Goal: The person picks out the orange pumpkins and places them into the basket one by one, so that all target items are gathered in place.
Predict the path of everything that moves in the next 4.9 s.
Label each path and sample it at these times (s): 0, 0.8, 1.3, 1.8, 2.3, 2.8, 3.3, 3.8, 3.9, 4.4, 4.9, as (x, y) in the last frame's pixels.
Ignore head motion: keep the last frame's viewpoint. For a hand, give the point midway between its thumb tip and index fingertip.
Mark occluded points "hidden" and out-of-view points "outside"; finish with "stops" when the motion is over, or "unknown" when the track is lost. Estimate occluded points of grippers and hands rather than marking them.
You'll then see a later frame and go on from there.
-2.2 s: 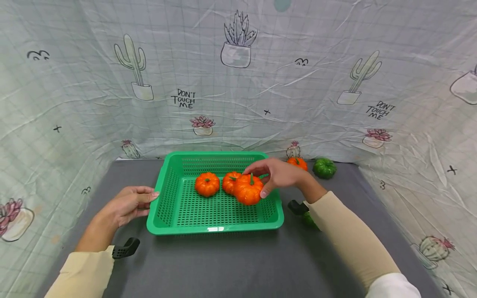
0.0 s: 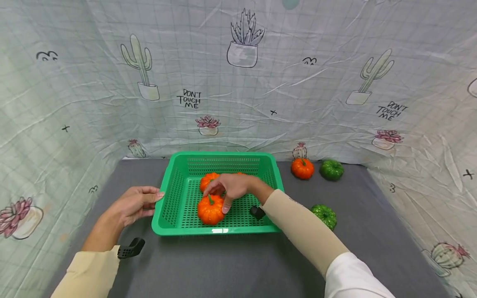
right hand: (211, 206) (211, 211) (211, 211) (211, 210) (219, 192) (252, 166) (286, 154) (304, 155) (306, 156) (303, 162) (301, 165)

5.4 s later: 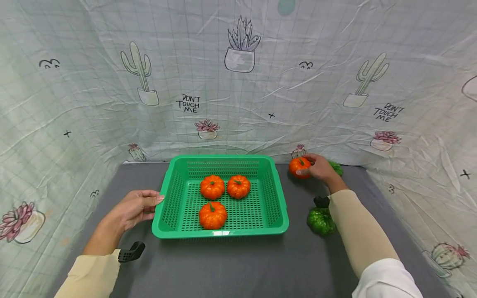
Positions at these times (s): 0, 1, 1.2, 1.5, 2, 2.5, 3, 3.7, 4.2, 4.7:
orange pumpkin: (300, 167) (297, 166) (296, 167) (294, 166) (288, 168) (282, 171) (274, 176) (261, 186) (253, 194) (248, 202)
right hand: (299, 164) (295, 162) (293, 162) (292, 162) (286, 165) (279, 168) (271, 174) (258, 185) (251, 193) (244, 202)

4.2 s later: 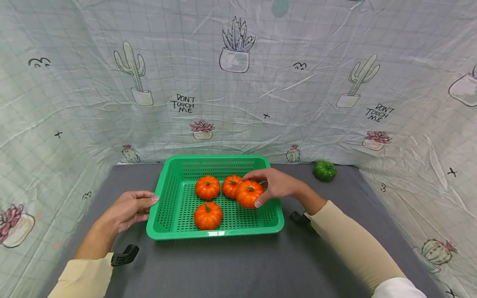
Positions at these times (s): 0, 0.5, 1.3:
orange pumpkin: (249, 194) (244, 202) (237, 215)
right hand: (246, 193) (240, 202) (233, 216)

